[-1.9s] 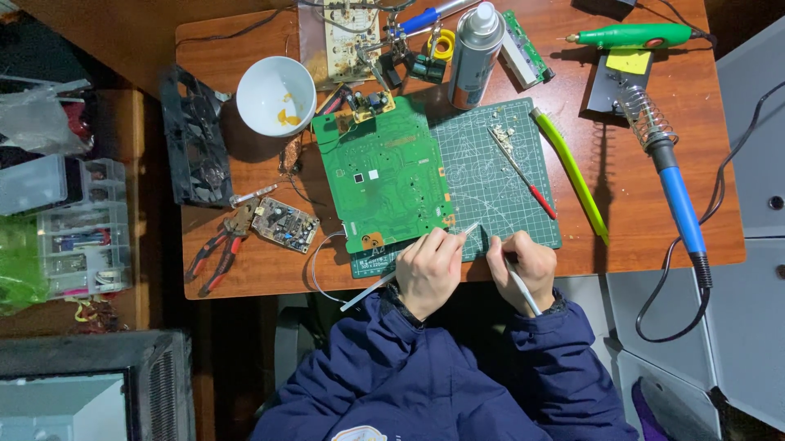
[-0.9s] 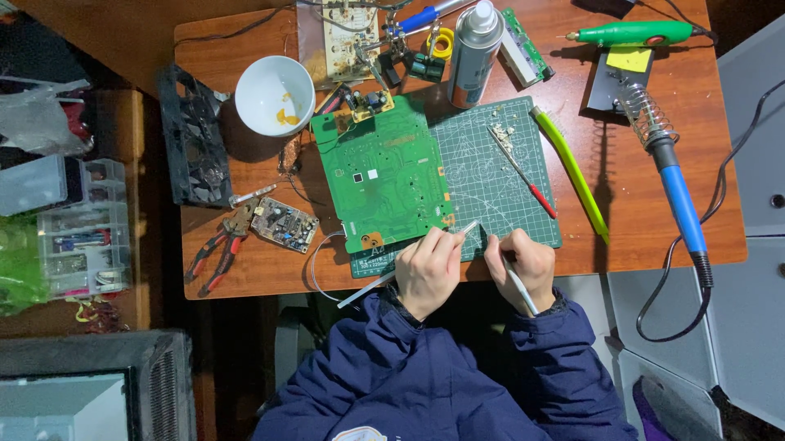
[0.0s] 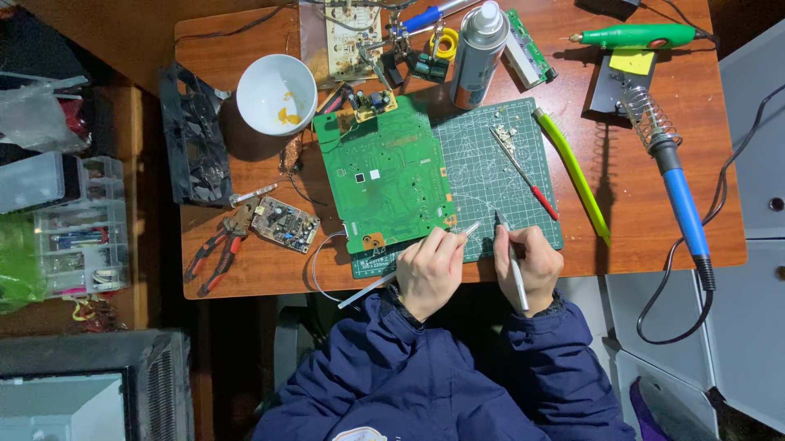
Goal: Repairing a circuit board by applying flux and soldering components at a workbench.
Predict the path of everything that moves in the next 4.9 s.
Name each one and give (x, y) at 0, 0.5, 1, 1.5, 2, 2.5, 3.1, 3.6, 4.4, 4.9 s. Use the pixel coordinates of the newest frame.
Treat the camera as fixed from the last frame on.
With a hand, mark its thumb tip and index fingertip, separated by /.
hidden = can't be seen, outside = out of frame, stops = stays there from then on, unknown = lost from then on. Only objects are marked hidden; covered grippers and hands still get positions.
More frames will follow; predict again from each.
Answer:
silver craft knife: (514, 267) (513, 269) (516, 271) (516, 282) (517, 282) (518, 281) (516, 281) (516, 281) (521, 282) (519, 262)
right hand: (504, 227)/(511, 243) (502, 231)/(509, 242) (505, 231)/(510, 244) (497, 240)/(507, 259) (499, 240)/(508, 262) (503, 240)/(511, 260) (498, 240)/(506, 259) (499, 240)/(508, 262) (507, 235)/(510, 258) (511, 223)/(517, 236)

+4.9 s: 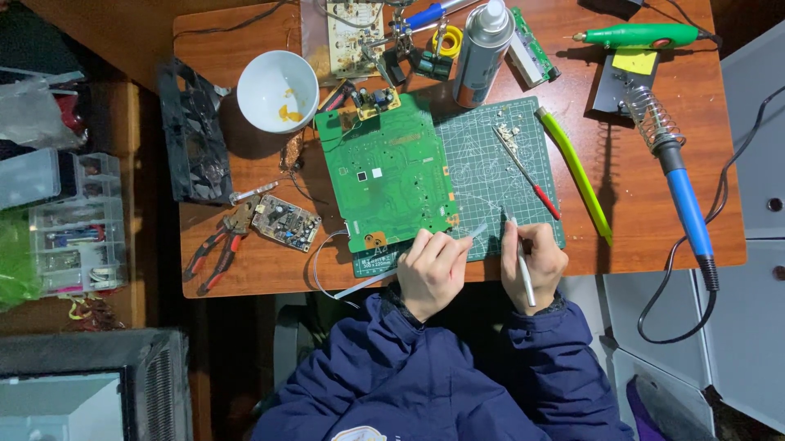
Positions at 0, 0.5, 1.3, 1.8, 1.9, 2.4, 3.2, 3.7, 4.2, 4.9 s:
silver craft knife: (521, 262) (513, 260) (504, 254) (514, 243) (514, 242) (514, 234) (519, 237) stops
thin gray flat strip: (395, 272) (396, 272) (389, 277) (373, 273) (367, 272) (391, 268) (397, 258) (408, 257) (421, 254) (425, 255)
left hand: (465, 241)/(471, 244) (467, 242)/(471, 243) (451, 250)/(476, 242) (430, 252)/(455, 246) (425, 250)/(449, 246) (428, 256)/(443, 252) (401, 255)/(400, 249) (411, 251)/(414, 245) (421, 245)/(419, 242) (422, 249)/(427, 245)
right hand: (514, 222)/(519, 236) (504, 223)/(511, 234) (508, 232)/(503, 218) (532, 232)/(526, 216) (535, 235)/(529, 219) (533, 236)/(530, 218) (453, 241)/(453, 240) (455, 242)/(454, 240) (465, 245)/(461, 245) (451, 243)/(452, 232)

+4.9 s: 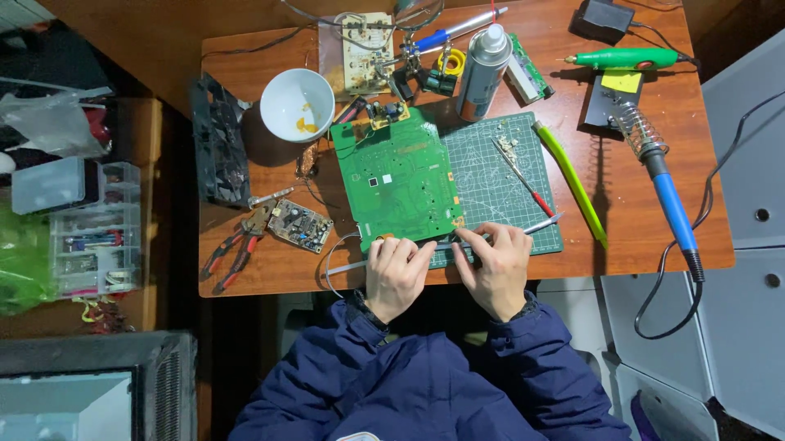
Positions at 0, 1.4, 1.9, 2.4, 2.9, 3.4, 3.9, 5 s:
thin gray flat strip: (435, 247) (422, 248) (408, 237) stops
blue soldering iron: (667, 198) (667, 198) (667, 198) (678, 217) (703, 275) (577, 209) (573, 223) (590, 230)
short dark wire: hidden hidden (467, 240) (484, 231) (481, 218) (476, 205) (473, 209) (471, 214)
left hand: (430, 249)/(434, 245) (436, 254)/(439, 247) (444, 253)/(461, 244) (464, 241)/(474, 237) (461, 227)/(472, 220) (459, 221)/(470, 207) (450, 220)/(466, 208) (449, 224)/(463, 211)
right hand: (457, 244)/(458, 234) (475, 246)/(475, 238) (590, 216)/(642, 218) (661, 206)/(673, 191) (692, 288)/(683, 265) (575, 212)/(564, 176) (557, 209)/(576, 203) (574, 218)/(586, 206)

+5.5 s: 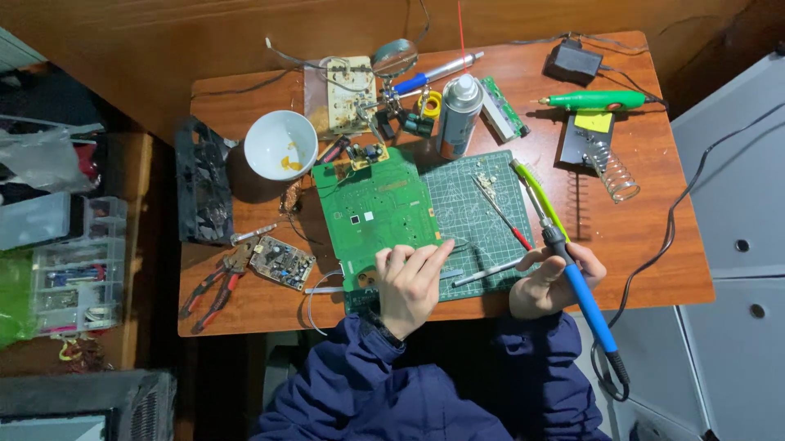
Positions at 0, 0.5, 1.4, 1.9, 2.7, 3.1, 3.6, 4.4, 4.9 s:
blue soldering iron: (573, 274) (571, 278) (564, 279) (560, 276) (559, 274) (558, 274) (557, 273) (557, 273) (550, 279)
short dark wire: (460, 245) (468, 247) (479, 241) (477, 243) (458, 243) (458, 245) (477, 246) (476, 242) (427, 249)
left hand: (438, 257)/(452, 242) (445, 254)/(461, 246) (449, 250)/(471, 243) (448, 250)/(468, 245) (441, 260)/(460, 256) (443, 262)/(461, 258) (455, 252)/(472, 245) (448, 252)/(470, 244) (401, 260)/(419, 252)
right hand: (550, 251)/(573, 243) (563, 270)/(565, 255) (550, 267)/(554, 253) (546, 262)/(551, 252) (541, 260)/(547, 251) (543, 260)/(546, 251) (541, 258)/(546, 250) (540, 257)/(545, 248) (531, 256)/(533, 241)

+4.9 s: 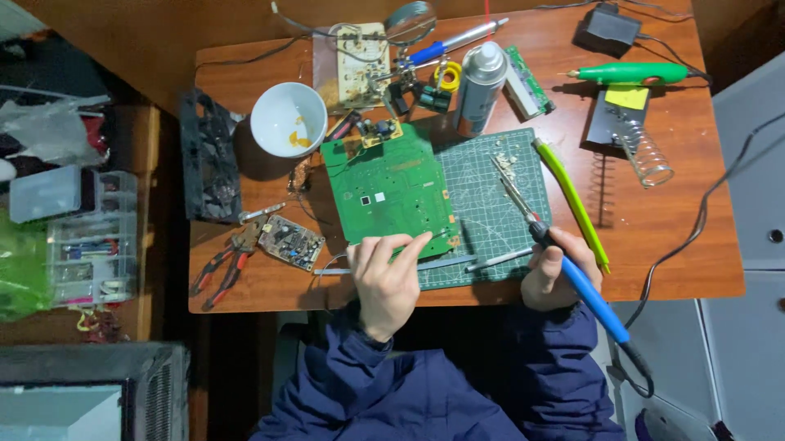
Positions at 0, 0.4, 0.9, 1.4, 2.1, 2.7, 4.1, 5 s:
blue soldering iron: (569, 268) (540, 261) (551, 272) (549, 275) (548, 275) (540, 278) (527, 274) (525, 271)
short dark wire: (440, 234) (415, 242) (413, 247) (409, 239) (410, 240) (411, 249) stops
left hand: (412, 245)/(432, 237) (387, 251)/(404, 245) (378, 257)/(403, 249) (374, 248)/(398, 240) (373, 251)/(400, 240) stops
right hand: (550, 244)/(553, 227) (509, 238)/(529, 231) (522, 252)/(519, 242) (525, 257)/(520, 248) (526, 258)/(520, 249) (510, 263)/(507, 256) (490, 256)/(487, 250) (489, 251)/(487, 247)

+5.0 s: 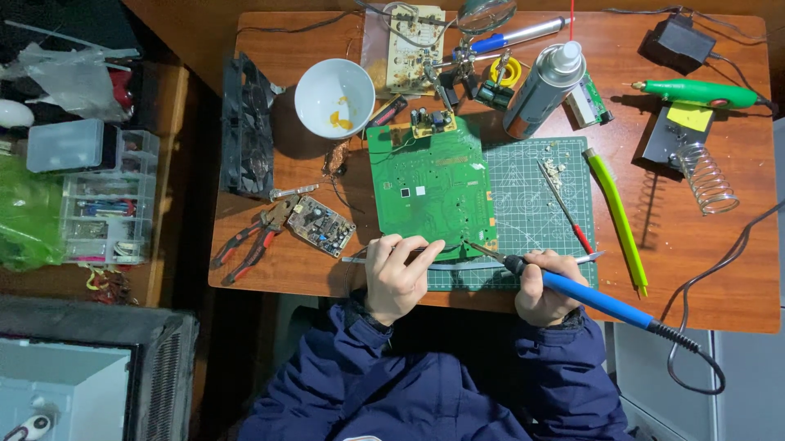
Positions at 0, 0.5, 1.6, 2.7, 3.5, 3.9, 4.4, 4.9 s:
short dark wire: (453, 247) (452, 248) (450, 245) (446, 236) stops
left hand: (415, 250)/(445, 244) (416, 250)/(445, 245) (419, 249)/(443, 243) (421, 243)/(435, 234) stops

